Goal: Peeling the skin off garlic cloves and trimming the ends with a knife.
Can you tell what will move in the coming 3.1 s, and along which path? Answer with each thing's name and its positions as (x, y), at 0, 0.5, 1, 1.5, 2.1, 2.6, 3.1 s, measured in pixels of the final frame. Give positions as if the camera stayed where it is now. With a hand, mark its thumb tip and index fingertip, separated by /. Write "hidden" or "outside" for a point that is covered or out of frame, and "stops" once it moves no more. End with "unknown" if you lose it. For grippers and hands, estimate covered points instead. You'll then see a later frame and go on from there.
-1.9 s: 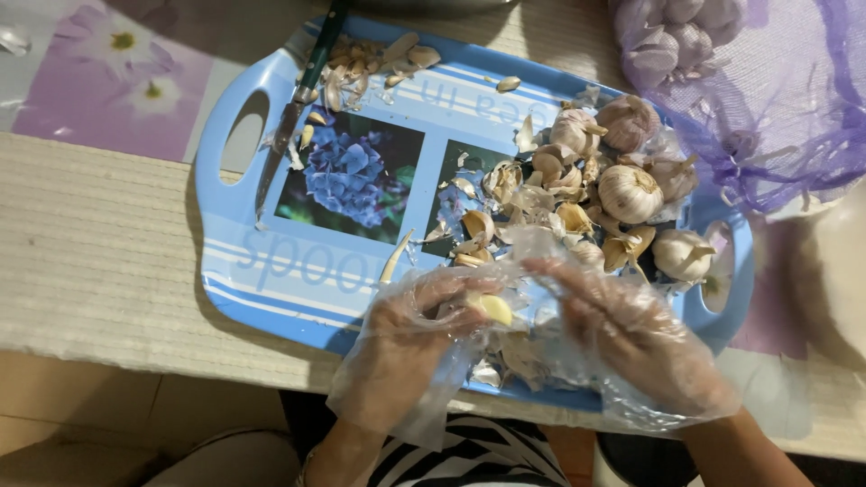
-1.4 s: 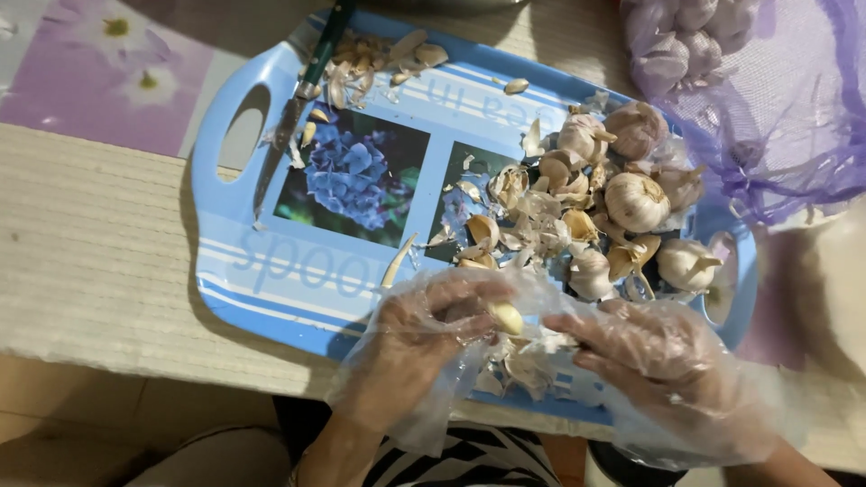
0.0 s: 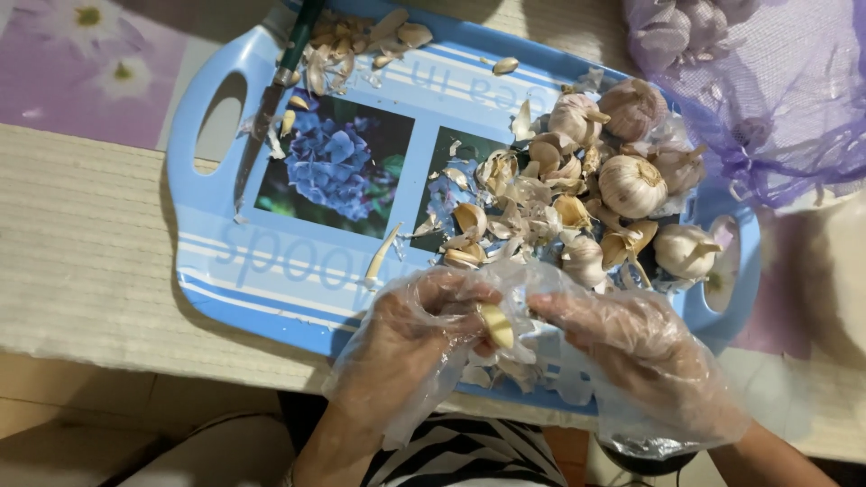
slender garlic clove: (497, 326) (499, 320) (498, 317) (505, 330) (508, 338) (497, 324) (514, 316)
left hand: (487, 317)/(499, 297) (491, 326)/(498, 292) (486, 314)/(490, 297) (495, 330)/(505, 307) (499, 332)/(498, 312) (486, 321)/(482, 296) (498, 325)/(504, 287)
right hand: (566, 332)/(551, 302) (557, 364)/(514, 323) (584, 352)/(536, 325) (571, 355)/(539, 319) (574, 355)/(543, 311) (584, 328)/(570, 302) (560, 366)/(546, 328)

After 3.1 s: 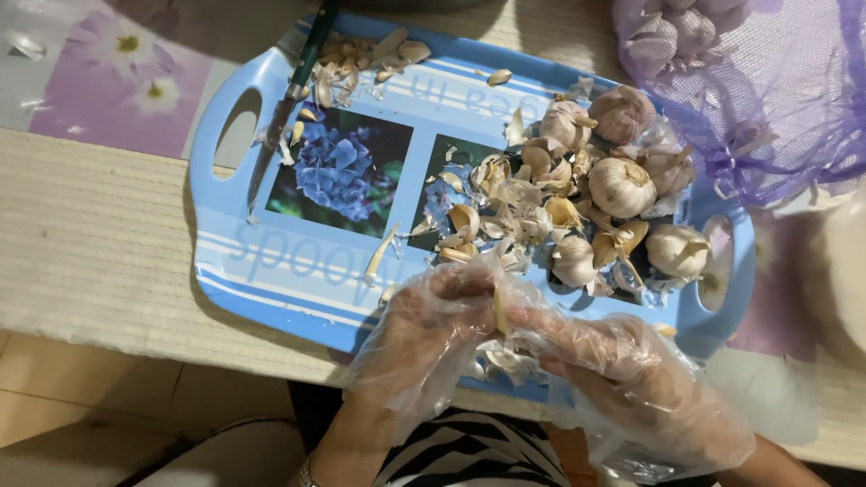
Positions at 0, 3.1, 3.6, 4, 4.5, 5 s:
small paring knife: hidden hidden outside (770, 181) (849, 142) (653, 153)
partial garlic bulb: (574, 261) (574, 261) (574, 261) (574, 261) (601, 229) (636, 188)
right hand: (546, 358)/(526, 317) (615, 285)/(620, 247) outside/(856, 235) (729, 230)/(696, 197) (808, 203)/(757, 173) (674, 245)/(620, 212)

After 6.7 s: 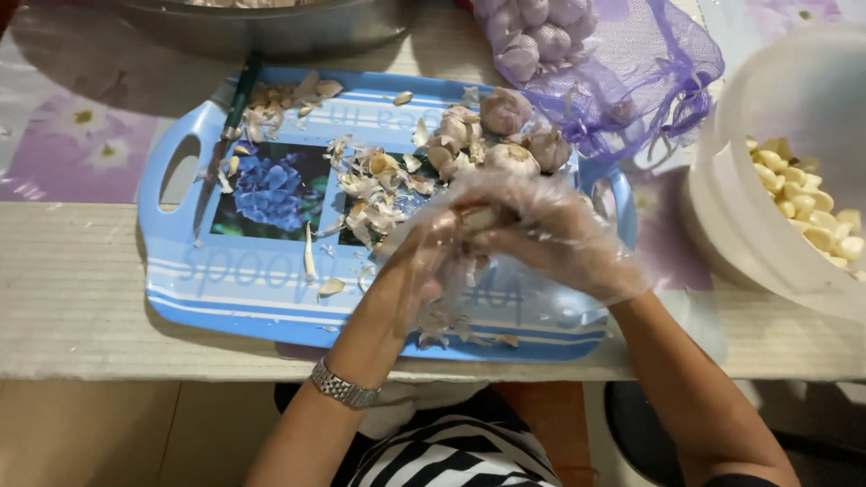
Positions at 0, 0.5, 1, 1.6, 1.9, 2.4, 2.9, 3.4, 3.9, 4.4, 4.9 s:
small paring knife: (484, 161) (473, 171) (450, 200) (445, 220) (441, 231) (435, 255) (428, 246) (456, 250) (448, 272) (441, 293) (432, 294)
plump garlic clove: hidden hidden hidden (449, 234) (423, 247) (413, 244) (402, 243) (445, 267) (429, 286) (418, 268) (422, 271)
left hand: (551, 158)/(554, 146) (468, 229)/(452, 197) (451, 278)/(457, 245) (457, 246)/(447, 207) (415, 253)/(416, 228) (403, 257)/(419, 247) (378, 250)/(419, 246) (441, 247)/(452, 260) (435, 303)/(450, 256) (416, 279)/(419, 253) (424, 293)/(430, 257)
right hand: (474, 246)/(463, 207) (498, 233)/(485, 212) (488, 246)/(465, 223) (493, 219)/(462, 219) (498, 259)/(461, 233) (452, 276)/(423, 235) (456, 278)/(432, 233) (483, 283)/(454, 255) (501, 292)/(477, 262) (460, 322)/(446, 269) (443, 323)/(432, 272)

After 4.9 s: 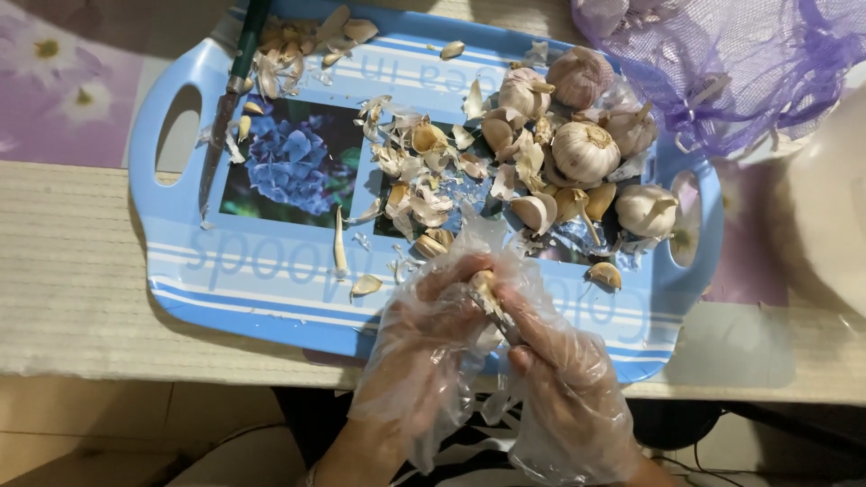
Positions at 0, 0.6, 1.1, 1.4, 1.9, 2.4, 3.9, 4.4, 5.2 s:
small paring knife: (502, 322) (490, 318) (491, 328) (492, 335) (490, 337) (492, 325) (525, 304) (574, 282) (479, 311)
plump garlic clove: (483, 285) (471, 292) (472, 301) (475, 297) (471, 294) (479, 292) (488, 325) (464, 298) (468, 288)
left hand: (490, 318)/(490, 266) (473, 310)/(469, 266) (480, 315)/(480, 273) (493, 326)/(487, 277) (478, 325)/(479, 279) (482, 317)/(487, 274) (492, 347)/(505, 298) (448, 320)/(469, 267) (471, 322)/(466, 284)
right hand: (512, 356)/(505, 298) (510, 359)/(498, 308) (548, 338)/(523, 310) (508, 374)/(489, 309) (517, 377)/(497, 317) (516, 364)/(500, 318) (570, 317)/(553, 308) (580, 311)/(558, 262) (508, 349)/(494, 311)

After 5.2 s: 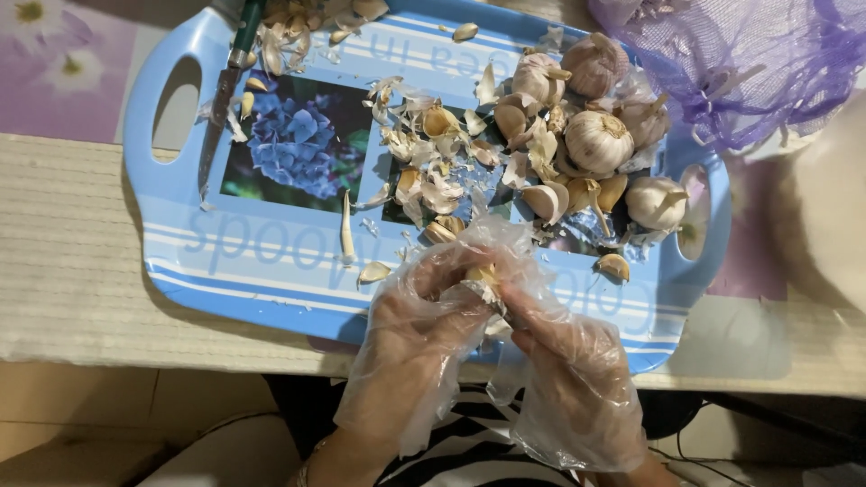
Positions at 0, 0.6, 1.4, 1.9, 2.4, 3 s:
small paring knife: (494, 302) (525, 298) (568, 266) (558, 266) (552, 272) (558, 262)
plump garlic clove: (482, 277) (494, 302) (506, 296) (529, 261) (523, 278) (523, 286)
left hand: (485, 312)/(479, 274) (501, 322)/(504, 280) (494, 302)/(515, 277) (511, 273)/(509, 251) (526, 270)/(512, 268) (491, 293)/(510, 269)
right hand: (521, 340)/(511, 302) (552, 333)/(532, 299) (595, 298)/(570, 250) (577, 299)/(546, 241) (612, 301)/(576, 255) (587, 306)/(552, 264)

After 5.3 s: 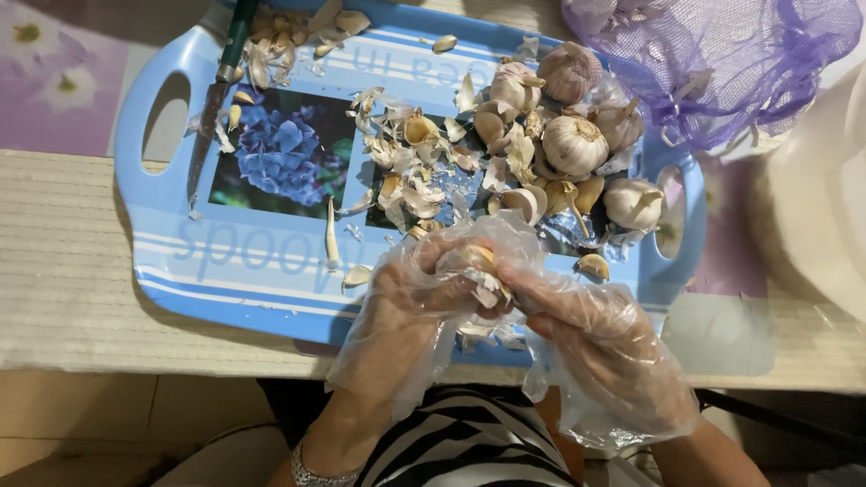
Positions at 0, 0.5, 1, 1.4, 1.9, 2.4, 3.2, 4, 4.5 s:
small paring knife: (501, 294) (566, 248) (542, 266) (547, 285) (494, 294) (534, 271) (503, 311) (529, 295) (560, 266)
plump garlic clove: (475, 261) (481, 287) (469, 271) (469, 268) (470, 269) (473, 291) (478, 280) (474, 294) (488, 316)
left hand: (412, 279)/(498, 261) (469, 302)/(496, 254) (461, 283)/(476, 238) (456, 287)/(471, 241) (472, 293)/(471, 255) (465, 298)/(473, 260) (469, 297)/(469, 260) (480, 312)/(484, 276) (462, 327)/(489, 289)
right hand: (530, 331)/(519, 281) (578, 281)/(563, 239) (572, 299)/(549, 231) (559, 323)/(544, 265) (521, 334)/(506, 284) (563, 307)/(536, 263) (523, 344)/(513, 295) (575, 326)/(548, 283) (605, 296)/(578, 262)

